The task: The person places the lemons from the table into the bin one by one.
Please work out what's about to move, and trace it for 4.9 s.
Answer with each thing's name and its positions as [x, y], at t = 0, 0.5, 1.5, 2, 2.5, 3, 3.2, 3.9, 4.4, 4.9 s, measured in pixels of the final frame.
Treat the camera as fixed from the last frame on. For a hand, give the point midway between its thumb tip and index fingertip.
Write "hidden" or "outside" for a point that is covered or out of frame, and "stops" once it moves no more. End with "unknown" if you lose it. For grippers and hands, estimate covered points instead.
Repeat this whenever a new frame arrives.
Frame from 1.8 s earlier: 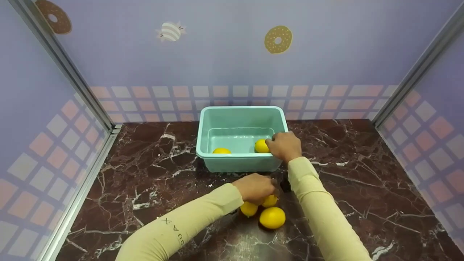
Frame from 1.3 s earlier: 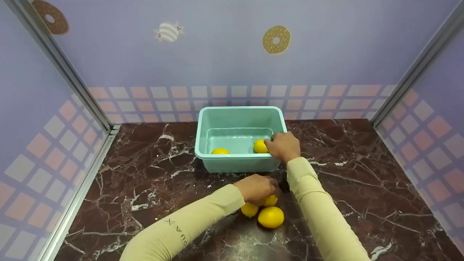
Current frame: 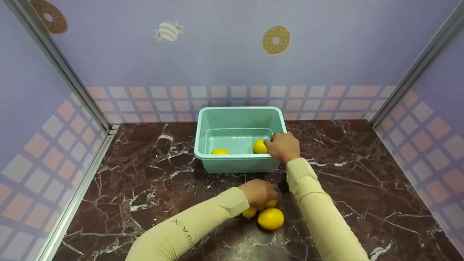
yellow lemon: [269, 201] [269, 200] [266, 191] [263, 189] [263, 187] [262, 185] [260, 185] [261, 183] [260, 180] [261, 178]
left hand: [268, 199] [268, 197] [264, 189] [260, 188] [262, 184] [261, 182] [260, 182] [260, 179] [260, 177] [258, 175]

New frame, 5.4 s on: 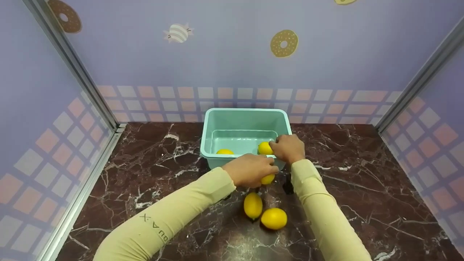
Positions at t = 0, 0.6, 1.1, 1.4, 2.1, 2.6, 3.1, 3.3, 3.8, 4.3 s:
yellow lemon: [267, 178] [268, 173] [268, 169] [266, 166] [265, 159] [261, 151] [257, 146] [255, 143] [253, 139] [248, 136]
left hand: [264, 174] [265, 169] [266, 165] [265, 162] [265, 156] [263, 150] [255, 146] [253, 142] [251, 139] [246, 136]

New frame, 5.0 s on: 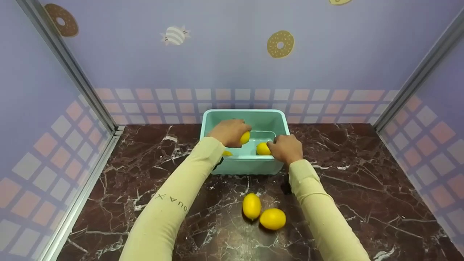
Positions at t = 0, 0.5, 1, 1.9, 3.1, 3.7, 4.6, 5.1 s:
left hand: [241, 136] [241, 136] [241, 134] [239, 139] [246, 151] [249, 157] [251, 168] [252, 173]

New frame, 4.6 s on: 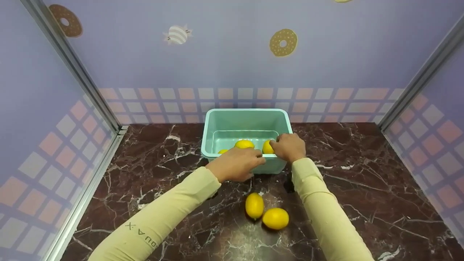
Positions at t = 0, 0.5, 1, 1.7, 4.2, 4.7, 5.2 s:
left hand: [254, 167] [254, 173] [254, 179] [256, 187] unknown

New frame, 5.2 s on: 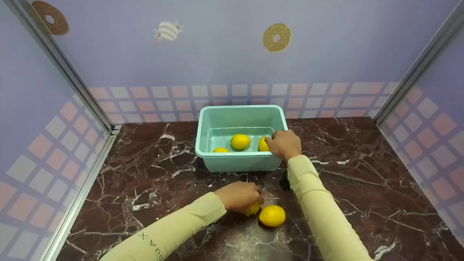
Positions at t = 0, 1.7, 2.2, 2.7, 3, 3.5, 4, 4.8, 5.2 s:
yellow lemon: [251, 206] [251, 204] [250, 203] [250, 202] [250, 200] [251, 197] [253, 194] [259, 188] [259, 185]

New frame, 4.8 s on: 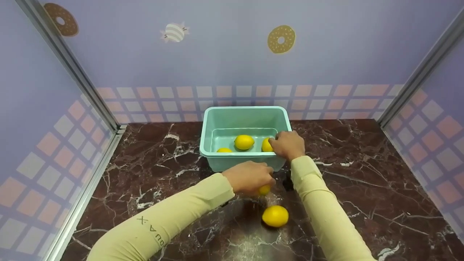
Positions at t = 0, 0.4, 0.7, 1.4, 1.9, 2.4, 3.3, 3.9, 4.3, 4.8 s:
yellow lemon: [262, 188] [263, 185] [264, 182] [266, 174] [265, 169] [264, 162] [261, 147] [254, 138] [248, 134] [243, 130]
left hand: [262, 186] [262, 183] [262, 181] [263, 173] [264, 168] [263, 161] [263, 149] [254, 139] [249, 135] [244, 131]

